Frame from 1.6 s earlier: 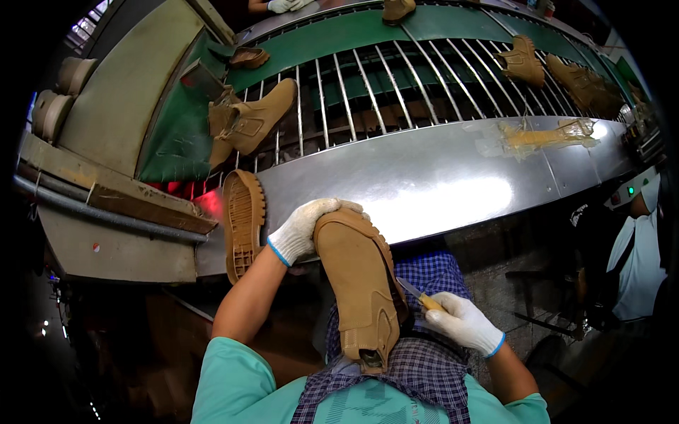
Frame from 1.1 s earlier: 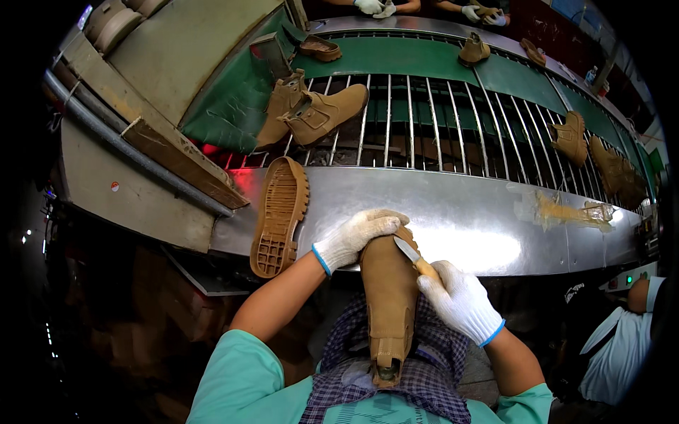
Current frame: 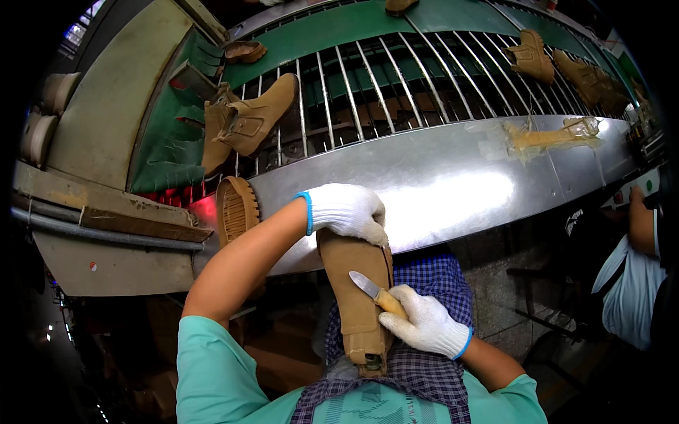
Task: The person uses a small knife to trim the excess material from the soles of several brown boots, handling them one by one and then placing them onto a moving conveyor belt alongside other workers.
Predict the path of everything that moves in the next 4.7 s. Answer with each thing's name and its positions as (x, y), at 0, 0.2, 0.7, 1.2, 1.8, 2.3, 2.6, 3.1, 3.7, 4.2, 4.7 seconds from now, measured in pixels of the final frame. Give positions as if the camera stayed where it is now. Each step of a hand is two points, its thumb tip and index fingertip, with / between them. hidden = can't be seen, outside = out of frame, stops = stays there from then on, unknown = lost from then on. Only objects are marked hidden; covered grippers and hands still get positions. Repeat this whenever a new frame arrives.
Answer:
small wooden-handled knife: (383, 298) (406, 275) (435, 194) stops
brown boot with lugged sole: (359, 297) (358, 292) (360, 280) (272, 275) (297, 200) (317, 219) (364, 216) (375, 227) (399, 203) (325, 160) (319, 151)
left hand: (382, 241)/(368, 233) (375, 216)/(368, 217) (300, 271)/(292, 257) (234, 302)/(262, 257) (265, 238)/(254, 196) (301, 295)/(248, 219) (343, 285)/(313, 195) (360, 299)/(322, 203) (375, 258)/(332, 199) (332, 159)/(284, 114) (310, 156)/(261, 118)
right hand: (382, 318)/(390, 294) (403, 295)/(412, 271) (347, 210)/(354, 190) (399, 216)/(346, 159) (338, 121)/(310, 105) (433, 146)/(368, 109) (457, 281)/(379, 88) (468, 226)/(427, 158) (419, 183)/(401, 159) (393, 123)/(407, 62) (350, 151)/(366, 80)

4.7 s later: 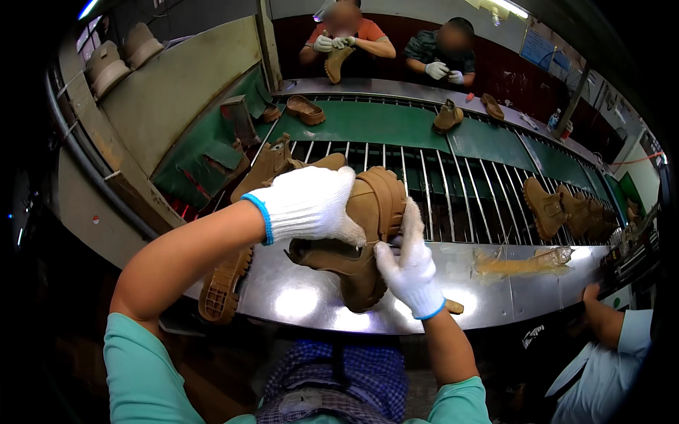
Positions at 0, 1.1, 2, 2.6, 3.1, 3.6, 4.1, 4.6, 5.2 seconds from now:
brown boot with lugged sole: (363, 238) (390, 268) (390, 359) (367, 368) (351, 370) (358, 367) (358, 367) (356, 366) (351, 366)
left hand: (361, 242)/(329, 193) (373, 304)/(357, 230) (376, 403)/(389, 393) outside/(366, 422) outside/(329, 421) outside/(339, 423) stops
right hand: (382, 246)/(415, 198) (404, 302)/(465, 225) (423, 397)/(438, 360) (390, 408)/(415, 386) (383, 380)/(393, 366) (387, 332)/(395, 350) (384, 334)/(392, 342) (379, 363)/(395, 359) (366, 364)/(394, 372)

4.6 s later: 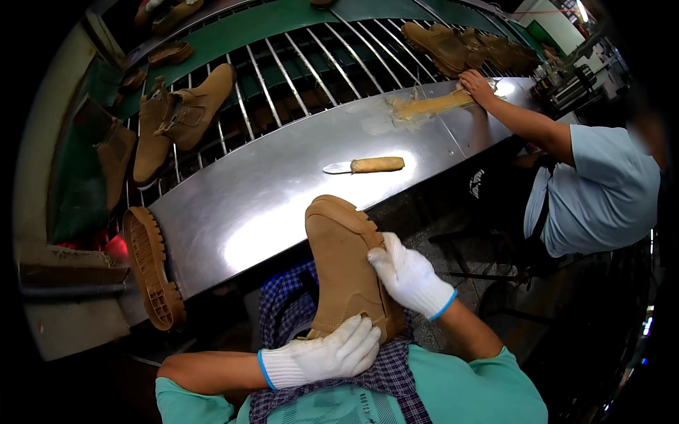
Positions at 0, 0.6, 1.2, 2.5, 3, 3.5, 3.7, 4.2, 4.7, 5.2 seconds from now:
small wooden-handled knife: (367, 165) (367, 165) (367, 165) (367, 165) (360, 163) (298, 190) (271, 207) (254, 197) (282, 170) (260, 192)
brown boot with lugged sole: (348, 270) (338, 276) (334, 276) (323, 279) (170, 194) (207, 229) (206, 221) (220, 207) (227, 202) (234, 188)
left hand: (360, 354)/(374, 340) (359, 354)/(371, 340) (352, 355)/(363, 342) (348, 355)/(360, 340) (172, 201)/(165, 190) (239, 256)/(206, 246) (235, 237)/(183, 202) (239, 230)/(215, 196) (247, 211)/(219, 165) (249, 213)/(227, 176)
right hand: (369, 253)/(380, 242) (358, 262)/(389, 255) (354, 265)/(380, 270) (333, 237)/(363, 229) (368, 169)/(370, 158) (313, 202)/(308, 174) (282, 226)/(283, 199) (258, 198)/(278, 186) (294, 193)/(302, 167) (280, 203)/(284, 183)

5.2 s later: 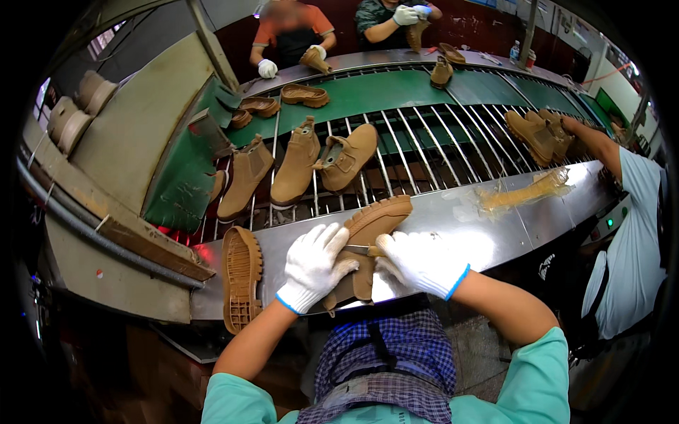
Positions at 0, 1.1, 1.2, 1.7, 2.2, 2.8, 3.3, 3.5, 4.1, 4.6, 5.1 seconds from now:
small wooden-handled knife: (370, 250) (446, 220) (452, 219) (447, 227) stops
brown boot with lugged sole: (362, 244) (355, 249) (347, 249) (378, 273) (373, 306) (448, 163) stops
brown boot upper: (347, 157) (347, 157) (347, 157) (347, 157) (347, 157) (347, 157) (369, 159) (370, 197) (412, 331) (445, 317) (432, 360)
brown rubber sole: (241, 279) (241, 279) (241, 279) (241, 279) (241, 279) (241, 279) (241, 279) (241, 279) (248, 282) (352, 308) (381, 330)
left hand: (355, 265)/(345, 230) (373, 240)/(365, 193) (387, 233)/(371, 186) (329, 220)/(347, 199) (342, 249)/(346, 231) (309, 280)/(300, 267) (319, 277)/(310, 268) (312, 279)/(304, 268) (249, 236)/(239, 229) (350, 323)/(355, 257) (385, 299)/(402, 295)
right hand: (384, 262)/(390, 247) (442, 236)/(455, 221) (450, 242)/(464, 222) (410, 276)/(382, 275) (391, 304)/(369, 307) (364, 170)/(377, 158) (384, 119)/(377, 134) (395, 145)/(390, 168) (448, 317)/(437, 307) (475, 295)/(444, 292) (454, 341)/(426, 346)

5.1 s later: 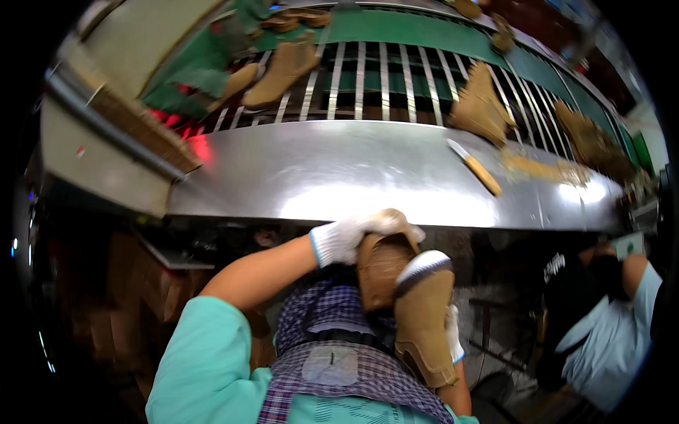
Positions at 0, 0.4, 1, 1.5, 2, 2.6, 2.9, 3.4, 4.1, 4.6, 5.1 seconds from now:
small wooden-handled knife: (475, 169) (475, 169) (475, 169) (475, 169) (475, 169) (475, 169) (475, 169) (475, 169) (390, 243) (393, 271) (394, 273)
brown boot upper: (424, 316) (415, 324) (404, 331) (404, 334) (404, 333) (406, 329) (412, 302) (354, 257) (345, 255) (352, 252) (352, 252)
brown rubber sole: (382, 263) (392, 262) (387, 267) (387, 266) (386, 276) (386, 283) (402, 245) (373, 200) (362, 193) (370, 191) (373, 195)
left hand: (399, 224)/(417, 228) (413, 218)/(435, 229) (418, 222)/(436, 235) (425, 233)/(441, 242) (429, 243)/(442, 250) (420, 246)/(435, 255) (409, 219)/(426, 216) (356, 160)/(373, 177) (359, 161)/(377, 183) (368, 161)/(383, 185) (371, 164)/(383, 179)
right hand: (452, 302)/(420, 300) (439, 312)/(413, 312) (430, 319)/(405, 315) (429, 320)/(406, 316) (427, 319)/(405, 316) (423, 317)/(399, 317) (427, 286)/(409, 293) (458, 208)/(471, 191) (388, 267)/(374, 272) (397, 279)/(383, 287) (399, 286)/(382, 294)

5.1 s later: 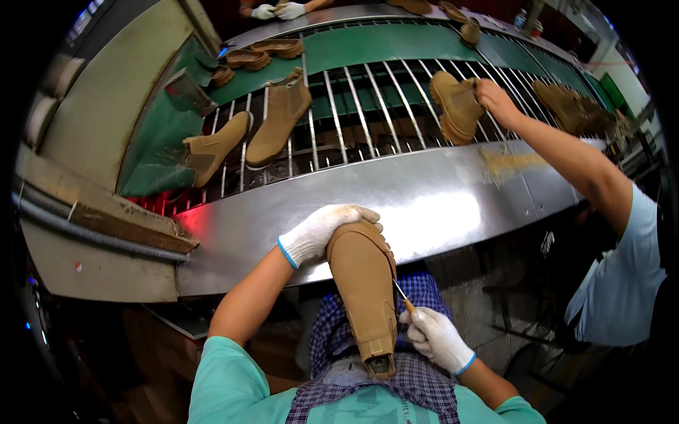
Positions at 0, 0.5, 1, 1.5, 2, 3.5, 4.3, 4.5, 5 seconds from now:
small wooden-handled knife: (407, 303) (395, 275) (401, 291) (446, 210) (445, 218) stops
brown boot upper: (366, 295) (361, 299) (358, 299) (357, 303) (337, 318) (334, 312) (332, 312) (328, 317) (322, 323)
brown rubber sole: (371, 237) (376, 244) (373, 247) (361, 244) (341, 260) (338, 252) (335, 253) (331, 255) (327, 269)
left hand: (363, 214)/(377, 220) (367, 236)/(371, 224) (364, 245)/(371, 234) (349, 263)/(346, 223) (331, 283)/(330, 231) (320, 274)/(331, 235) (325, 276)/(333, 235) (325, 282)/(329, 238) (315, 275)/(315, 253)
right hand: (414, 311)/(401, 320) (406, 280)/(390, 294) (411, 298)/(396, 312) (440, 234)/(449, 207) (361, 296)/(351, 249) (363, 281)/(358, 246) (365, 282)/(355, 247) (362, 277)/(346, 241) (352, 294)/(336, 258)

